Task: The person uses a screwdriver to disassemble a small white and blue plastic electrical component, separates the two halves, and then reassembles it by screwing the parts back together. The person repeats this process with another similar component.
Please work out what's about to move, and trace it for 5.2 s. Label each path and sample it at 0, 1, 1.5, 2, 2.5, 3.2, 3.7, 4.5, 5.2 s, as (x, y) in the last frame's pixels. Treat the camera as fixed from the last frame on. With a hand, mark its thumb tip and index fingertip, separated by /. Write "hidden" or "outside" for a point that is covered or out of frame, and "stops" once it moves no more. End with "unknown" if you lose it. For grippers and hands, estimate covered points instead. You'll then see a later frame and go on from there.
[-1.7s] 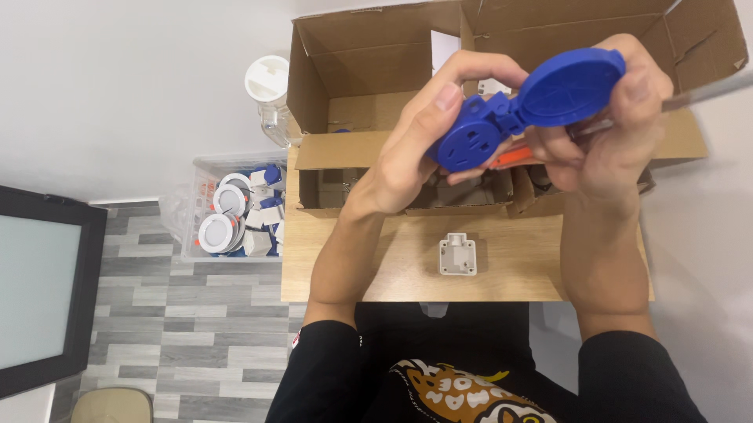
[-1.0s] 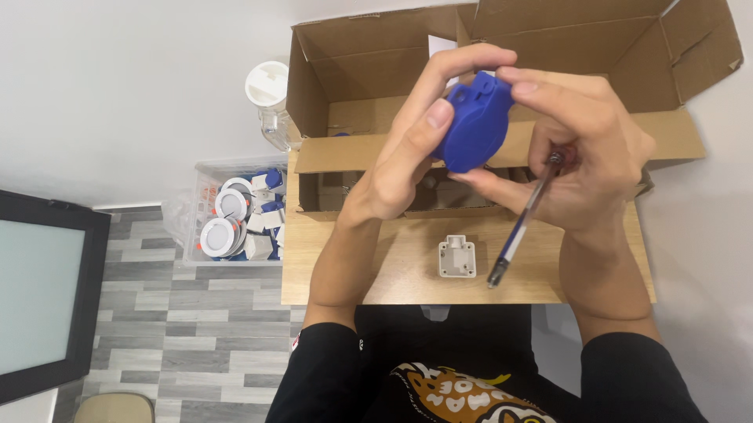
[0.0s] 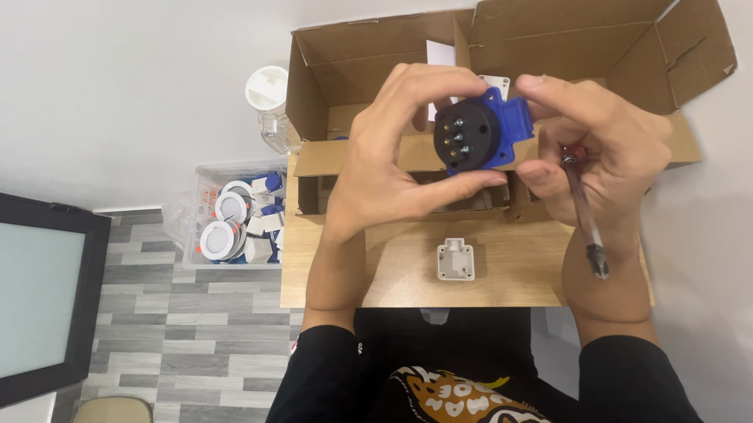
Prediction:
blue socket with hinged lid: (480, 133) (475, 121) (479, 123) (484, 126) (474, 117) (480, 125) (477, 121) (479, 120) (464, 116)
orange-handled screwdriver: (575, 179) (570, 179) (577, 172) (583, 179) (575, 185) (580, 173) (583, 178) (581, 172) (559, 168)
left hand: (506, 177)/(481, 91) (467, 142)/(474, 89) (480, 162)/(474, 92) (476, 162)/(474, 97) (454, 141)/(463, 76) (474, 163)/(472, 102) (476, 162)/(462, 61) (473, 154)/(476, 106) (450, 142)/(484, 84)
right hand: (528, 164)/(532, 81) (517, 143)/(522, 101) (530, 136)/(535, 77) (525, 134)/(541, 90) (510, 139)/(530, 122) (529, 129)/(534, 81) (519, 149)/(533, 105) (535, 139)/(539, 79) (499, 119)/(512, 80)

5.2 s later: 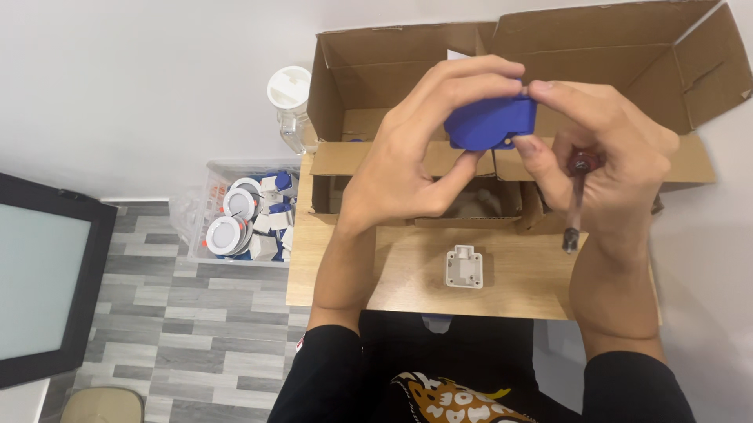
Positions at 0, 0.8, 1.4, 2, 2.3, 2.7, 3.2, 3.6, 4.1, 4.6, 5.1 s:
blue socket with hinged lid: (489, 121) (414, 106) (374, 92) (383, 129) (383, 129) hidden hidden hidden hidden hidden hidden
white plastic socket housing: (464, 268) (464, 268) (454, 276) (447, 230) (469, 189) (489, 174) (501, 178) (501, 178) (490, 173) (500, 178) (503, 162)
orange-handled screwdriver: (580, 176) (537, 202) (486, 251) (506, 241) (542, 234) (576, 223) (585, 226) (592, 229) (586, 234) (600, 233) (594, 223)
left hand: (474, 145)/(515, 90) (413, 79)/(432, 82) (393, 105)/(386, 82) (391, 106)/(377, 83) (454, 137)/(466, 111) (493, 212)/(511, 125) (485, 213)/(515, 126) (487, 224)/(512, 129) (494, 229)/(494, 144) (477, 197)/(476, 115) (478, 199)/(454, 150)
right hand: (522, 126)/(538, 89) (472, 180)/(477, 155) (461, 295)/(457, 257) (472, 265)/(440, 217) (496, 215)/(480, 181) (492, 194)/(515, 158) (493, 218)/(544, 163) (501, 220)/(562, 169) (490, 218)/(542, 181) (520, 222)/(569, 175) (505, 194)/(567, 154)

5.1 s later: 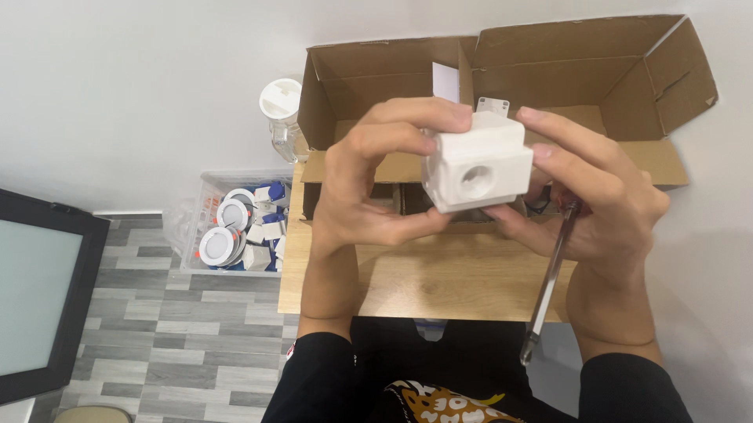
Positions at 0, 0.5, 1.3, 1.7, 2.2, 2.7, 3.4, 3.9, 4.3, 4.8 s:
white plastic socket housing: (478, 162) (480, 161) (490, 172) (494, 169) (487, 158) (480, 165) (482, 172) stops
left hand: (458, 198)/(431, 151) (470, 196)/(443, 144) (464, 200)/(452, 160) (462, 200)/(456, 158) (470, 193)/(474, 177) (479, 204)/(482, 114) (478, 212)/(481, 123) (482, 217)/(480, 122) stops
right hand: (486, 195)/(540, 155) (504, 186)/(557, 163) (488, 200)/(544, 141) (495, 204)/(555, 144) (508, 194)/(539, 163) (510, 193)/(530, 160) (516, 204)/(532, 161) (509, 210)/(528, 165) (514, 214)/(529, 169) (521, 210)/(533, 166)

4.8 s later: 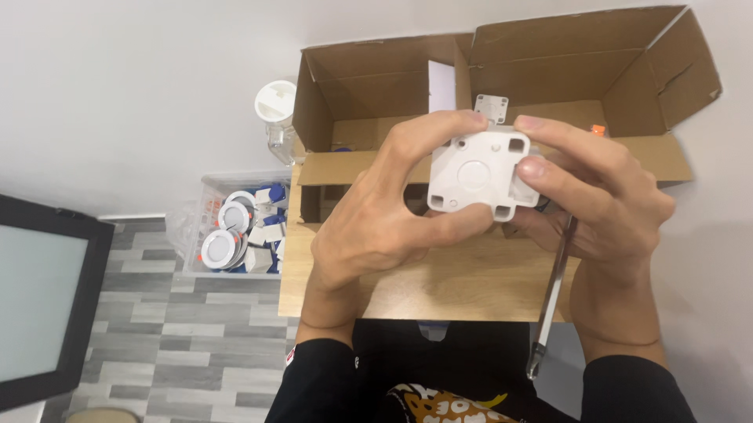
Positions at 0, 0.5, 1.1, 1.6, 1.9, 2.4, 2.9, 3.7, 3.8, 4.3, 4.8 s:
white plastic socket housing: (481, 174) (508, 103) (592, 150) (592, 150) (592, 150) (592, 150) (592, 150) (592, 150) (592, 150) hidden hidden
orange-handled screwdriver: (569, 229) (600, 149) (572, 109) (626, 121) (610, 187) (581, 301) (651, 290) (554, 268) stops
assembled white and blue socket: hidden hidden hidden hidden hidden hidden (340, 168) (462, 296) (475, 305) (456, 320) (444, 307)
left hand: (479, 217)/(471, 125) (483, 169)/(450, 164) (455, 180)/(453, 157) (351, 124)/(341, 110) (332, 99)/(330, 95) (352, 178)/(338, 155) (354, 179)/(333, 158) (462, 317)/(464, 291) (472, 320)/(479, 303) (446, 318)/(458, 305) (458, 316)/(434, 301)
right hand: (514, 212)/(526, 167) (518, 127)/(552, 99) (554, 111)/(557, 101) (618, 119)/(623, 114) unknown

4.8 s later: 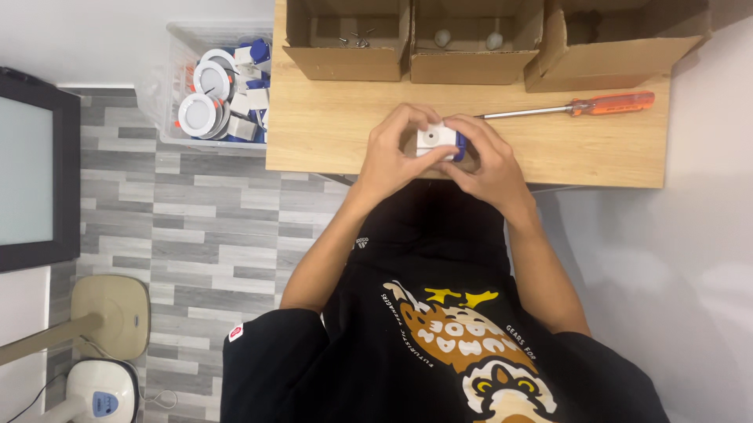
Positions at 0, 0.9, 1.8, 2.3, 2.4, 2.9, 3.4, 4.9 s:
orange-handled screwdriver: (565, 109) (565, 109) (565, 109) (565, 109) (565, 109) (565, 109) (567, 66) (537, 143)
small white threaded plug: (432, 136) hidden hidden hidden hidden (426, 17) (426, 17) hidden
left hand: (454, 149)/(430, 132) (431, 139)/(459, 136) (440, 146)/(441, 136) (436, 144)/(438, 134) (440, 129)/(441, 119) (485, 191)/(483, 190) (517, 353)/(509, 362) (458, 158)/(452, 124)
right hand: (433, 162)/(447, 124) (434, 156)/(450, 115) (430, 160)/(447, 121) (429, 161)/(447, 122) (430, 162)/(448, 122) (589, 112)/(609, 99) (602, 114)/(620, 92) (613, 198)/(616, 196)

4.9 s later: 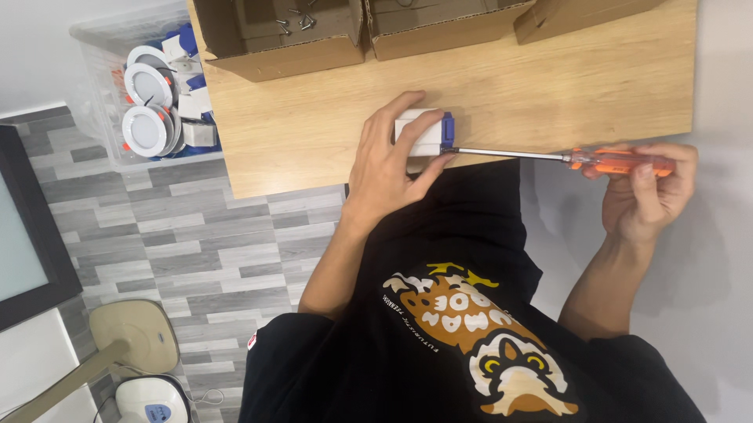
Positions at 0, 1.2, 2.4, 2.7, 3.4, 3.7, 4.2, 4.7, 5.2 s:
orange-handled screwdriver: (565, 157) (548, 169) (552, 168) stops
right hand: (640, 162)/(643, 155) (616, 177)/(605, 150) (589, 184)/(609, 173) (598, 167)/(592, 167) (599, 169)/(597, 165) (593, 183)/(613, 169) (597, 181)/(610, 171) (598, 178)/(605, 168) (602, 172)/(597, 166)

